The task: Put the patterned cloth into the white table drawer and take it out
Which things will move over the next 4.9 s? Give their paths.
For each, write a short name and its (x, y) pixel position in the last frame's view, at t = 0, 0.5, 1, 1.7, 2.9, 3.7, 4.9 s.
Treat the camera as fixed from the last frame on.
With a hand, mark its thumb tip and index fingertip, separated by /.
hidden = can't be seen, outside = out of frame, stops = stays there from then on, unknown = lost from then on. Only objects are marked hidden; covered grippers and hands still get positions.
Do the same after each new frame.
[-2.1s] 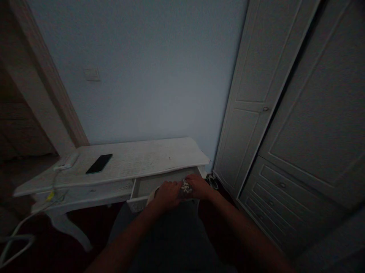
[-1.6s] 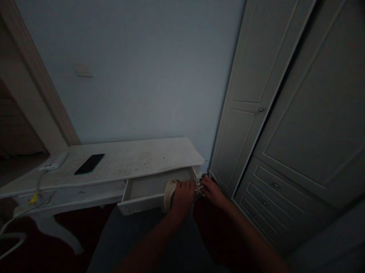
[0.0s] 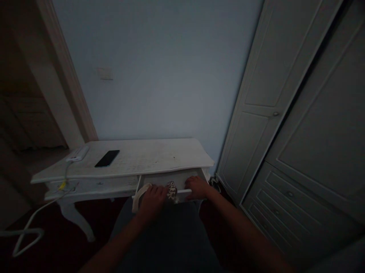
grey patterned cloth: (154, 196) (179, 192) (187, 192) (197, 193) hidden (163, 196) (196, 190)
left hand: (159, 199)/(168, 188) (188, 201)/(186, 187) (205, 195)/(203, 185) (152, 199)/(151, 195) (141, 201)/(136, 206) (140, 202)/(135, 206) (167, 200)/(165, 191)
right hand: (186, 201)/(185, 191) (191, 197)/(188, 187) (195, 198)/(193, 181) (197, 198)/(191, 186) unknown

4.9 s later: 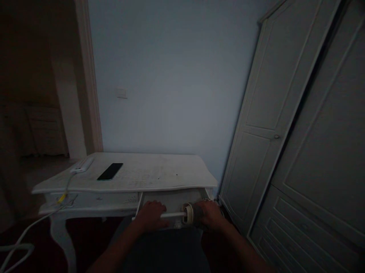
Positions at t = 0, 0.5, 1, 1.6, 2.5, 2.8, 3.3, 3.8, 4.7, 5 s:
grey patterned cloth: (199, 214) (199, 214) (199, 214) (200, 215) (202, 213) (210, 207) (213, 213) (213, 217) (214, 224) (201, 227)
right hand: (195, 217)/(195, 212) (201, 227)/(194, 207) unknown

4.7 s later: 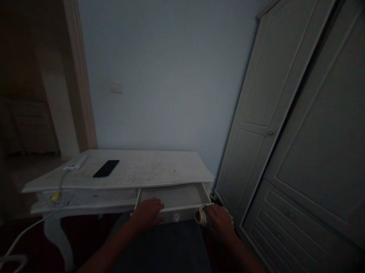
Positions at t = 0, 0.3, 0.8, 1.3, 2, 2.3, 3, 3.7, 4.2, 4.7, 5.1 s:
grey patterned cloth: (210, 216) (197, 220) (215, 214) (216, 222) (204, 217) (194, 220) (197, 216) (195, 224) (202, 213) (203, 208) (183, 212)
right hand: (210, 222)/(203, 209) (196, 222)/(192, 213) (215, 217)/(209, 207) (212, 219)/(207, 216) (200, 217)/(197, 210) (191, 218)/(188, 212) (195, 215)/(192, 210) (193, 218)/(188, 216) (201, 214)/(198, 209) (202, 202)/(203, 196) (179, 229)/(177, 204)

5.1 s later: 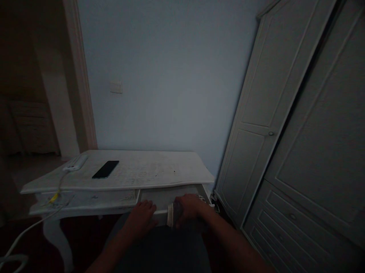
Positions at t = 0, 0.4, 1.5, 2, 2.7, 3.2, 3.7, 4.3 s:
grey patterned cloth: (182, 212) (169, 221) (148, 214) (151, 213) (147, 213) (148, 215) (139, 215) (147, 217)
left hand: (154, 220)/(156, 211) (164, 229)/(167, 191) (153, 230)/(157, 209) (164, 218)/(170, 202) (164, 222)/(163, 202) (152, 216)/(164, 202) (142, 218)/(156, 205) (155, 216)/(164, 202)
right hand: (179, 230)/(177, 205) (155, 218)/(151, 205) (188, 204)/(189, 206) stops

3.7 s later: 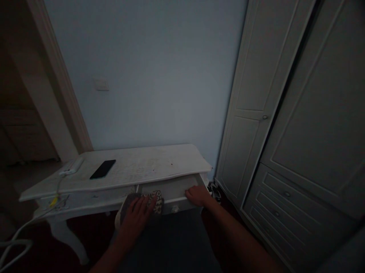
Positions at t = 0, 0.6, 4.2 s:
grey patterned cloth: (140, 209) (149, 210) (152, 209)
left hand: (143, 212)/(156, 199) (156, 208)/(164, 195) (152, 217)/(159, 200)

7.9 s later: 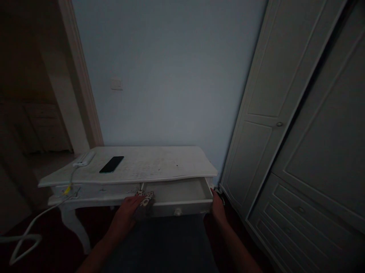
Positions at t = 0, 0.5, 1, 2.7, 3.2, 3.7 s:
grey patterned cloth: (141, 205) (138, 207) (150, 208) (192, 203) (193, 203) (207, 202)
left hand: (133, 213)/(145, 198) (136, 209)/(138, 202) (150, 214)/(158, 196) (193, 221)/(194, 197) (156, 214)/(154, 205) (157, 214)/(154, 206)

